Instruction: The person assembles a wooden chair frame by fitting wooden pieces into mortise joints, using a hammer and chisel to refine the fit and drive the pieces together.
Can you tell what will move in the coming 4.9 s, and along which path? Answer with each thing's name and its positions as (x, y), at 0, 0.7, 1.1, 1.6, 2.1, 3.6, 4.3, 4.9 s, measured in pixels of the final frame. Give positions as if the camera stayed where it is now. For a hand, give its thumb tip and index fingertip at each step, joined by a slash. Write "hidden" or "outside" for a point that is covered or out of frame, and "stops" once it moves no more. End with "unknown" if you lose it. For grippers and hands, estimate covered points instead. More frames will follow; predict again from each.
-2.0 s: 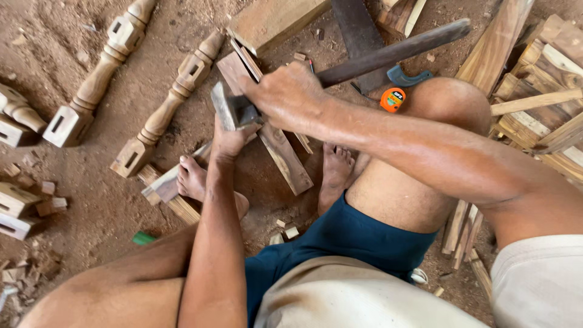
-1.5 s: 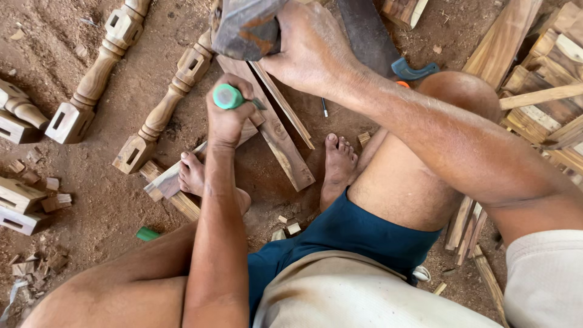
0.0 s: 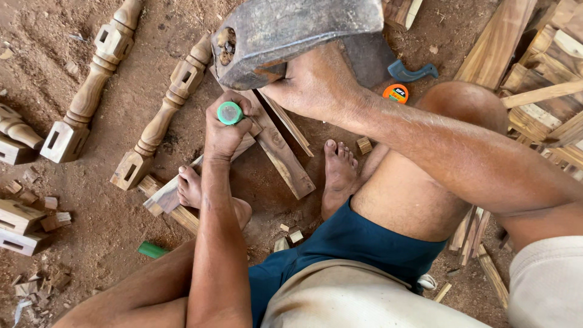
adze-style hammer with dark handle: (287, 38) (278, 92) (318, 80) (265, 93) (331, 57) (352, 20) (364, 23) (359, 19)
chisel with green handle and blue neck: (232, 115) hidden hidden (210, 114) (250, 84) (305, 34) (319, 36) (312, 31)
wooden rail with tenon ends: (196, 173) (196, 173) (196, 173) (196, 173) (196, 173) (194, 153) (215, 152) (211, 159)
left hand: (248, 121)/(245, 112) (259, 107)/(257, 107) (253, 111)/(248, 103) (244, 104)/(234, 90) (260, 66)/(260, 52) (165, 166)/(180, 180) (188, 166)/(200, 165) (197, 167)/(209, 158)
right hand: (261, 83)/(254, 52) (247, 101)/(247, 98) (269, 95)/(262, 81) (249, 109)/(239, 100) (285, 115)/(282, 96) (299, 59)/(298, 55) (312, 54)/(311, 45) (304, 52)/(303, 48)

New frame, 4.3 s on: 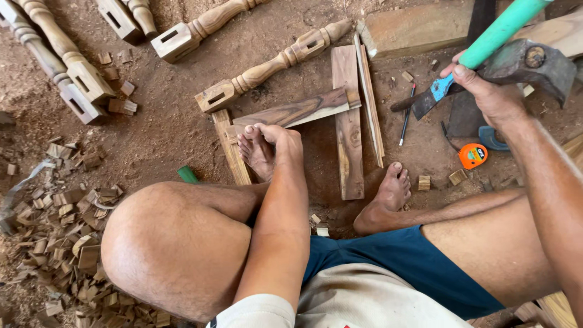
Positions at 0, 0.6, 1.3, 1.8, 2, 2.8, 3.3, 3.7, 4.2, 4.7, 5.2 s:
adze-style hammer with dark handle: (528, 66) (521, 60) (530, 57) (515, 60) (499, 60) (499, 60) (488, 67) (476, 64) (410, 65) (384, 57) (437, 82)
chisel with green handle and blue neck: (474, 56) (467, 50) (471, 48) (454, 53) (442, 48) (340, 84) (344, 77) (342, 84) (331, 91) (333, 89) (338, 91)
wooden rail with tenon ends: (291, 113) (282, 118) (279, 113) (296, 113) stops
left hand: (259, 113)/(265, 118) (262, 118)/(274, 116) (278, 114)/(289, 121) (347, 79)/(349, 93) (441, 56)/(448, 3) (345, 92)/(344, 71) (348, 86)/(350, 69) (351, 92)/(352, 79) (351, 97)/(353, 84) (352, 97)/(353, 81) (359, 93)/(361, 82)
right hand: (458, 69)/(458, 61) (448, 64)/(445, 61) (456, 61)/(451, 52) (436, 71)/(436, 56) (424, 81)/(427, 65) (425, 77)/(426, 66) (418, 83)/(420, 73) (410, 80)/(424, 67) (390, 91)/(400, 75) (365, 84)/(384, 75) (407, 79)/(396, 58)

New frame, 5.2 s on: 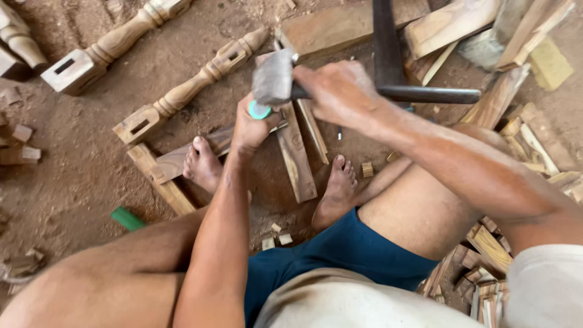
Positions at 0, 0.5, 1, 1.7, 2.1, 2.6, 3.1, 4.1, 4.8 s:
adze-style hammer with dark handle: (346, 92) (352, 91) (390, 40) (355, 68) (361, 49) (382, 57) (320, 69) (345, 99) (377, 78)
chisel with green handle and blue neck: (261, 111) (266, 104) (262, 93) (259, 106) (268, 116) (261, 101) (257, 107) hidden (264, 101)
left hand: (282, 110)/(281, 99) (295, 113)/(288, 86) (281, 102)/(280, 87) (281, 115)/(276, 101) (286, 124)/(288, 114) (280, 112)/(278, 99) (278, 110)/(279, 96) (277, 121)/(274, 104) (287, 107)/(279, 94)
right hand: (321, 92)/(307, 74) (338, 91)/(325, 88) (353, 31)/(372, 43) (394, 8)/(382, 33) (379, 21)/(376, 53) (340, 63)/(347, 48) (301, 103)/(295, 82) (313, 98)/(303, 81) (341, 85)/(331, 70)

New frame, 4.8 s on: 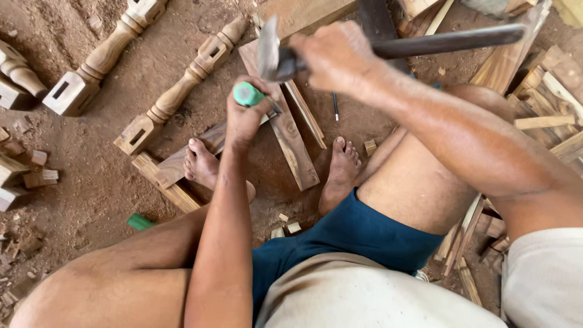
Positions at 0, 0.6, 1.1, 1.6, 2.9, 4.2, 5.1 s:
adze-style hammer with dark handle: (375, 51) (406, 61) (410, 62) (396, 94) stops
chisel with green handle and blue neck: (251, 97) (204, 75) (207, 10) (254, 30) (252, 87) stops
wooden rail with tenon ends: (216, 140) (216, 140) (216, 140) (216, 140) (177, 168) (22, 130) (2, 146)
left hand: (272, 100)/(262, 87) (170, 62)/(156, 61) outside (177, 83)/(143, 69) (198, 244)/(198, 240) (137, 213)/(134, 210) outside
right hand: (323, 68)/(310, 54) (379, 97)/(370, 91) (355, 87)/(350, 63) (243, 128)/(262, 95) (218, 156)/(185, 137) (83, 181)/(64, 160) (102, 174)/(77, 160)

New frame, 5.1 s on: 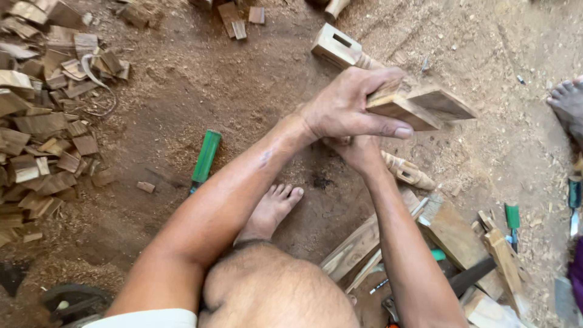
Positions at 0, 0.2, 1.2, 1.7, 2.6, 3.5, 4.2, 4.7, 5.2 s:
wooden rail with tenon ends: (401, 109) (397, 116) (435, 91) (408, 96) (400, 115) (403, 98) (342, 123) (374, 113) (374, 113)
left hand: (404, 143)/(402, 104) (402, 143)/(407, 110) (423, 97)/(422, 84) (397, 93)/(389, 78) (398, 118)/(404, 86) (375, 121)/(386, 80) (333, 143)/(332, 124) (297, 163)/(294, 135) (201, 206)/(204, 199)
right hand: (327, 136)/(337, 112) (332, 139)/(345, 116) (326, 142)/(341, 119) (389, 110)/(381, 88) (430, 93)/(417, 69) (333, 173)/(341, 129) (412, 249)/(418, 246) (392, 235)/(398, 238) (396, 223)/(401, 225)

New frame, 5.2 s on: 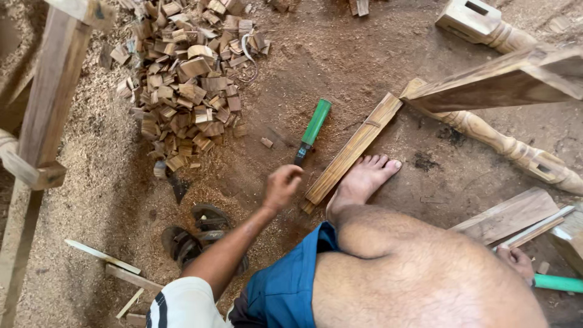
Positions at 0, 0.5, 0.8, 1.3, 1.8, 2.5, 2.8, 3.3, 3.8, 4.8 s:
small wood chip: (266, 142) (266, 142) (265, 142) (355, 182) (480, 237) (486, 229) (494, 233) (487, 234) (480, 232) (469, 224)
bunch of thin wooden strips: (533, 230) (533, 230) (533, 230) (533, 230) (533, 230) (533, 230) (533, 230) (533, 230) (533, 230) outside
left hand: (298, 176)/(301, 171) (266, 150)/(257, 137) (269, 145)/(267, 139) (284, 145)/(281, 136) (470, 232)/(475, 230) (477, 227)/(478, 224) (486, 230)/(489, 226) (489, 233)/(489, 226) (469, 227)/(478, 226) (471, 208)/(472, 209)
right hand: (504, 235)/(511, 239) (459, 213)/(467, 213) (434, 207)/(441, 206) (471, 256)/(480, 257) (478, 243)/(486, 236) (490, 234)/(492, 233) (497, 236)/(498, 234) (481, 239)/(477, 236) (488, 240)/(488, 236) (531, 275)/(519, 264)

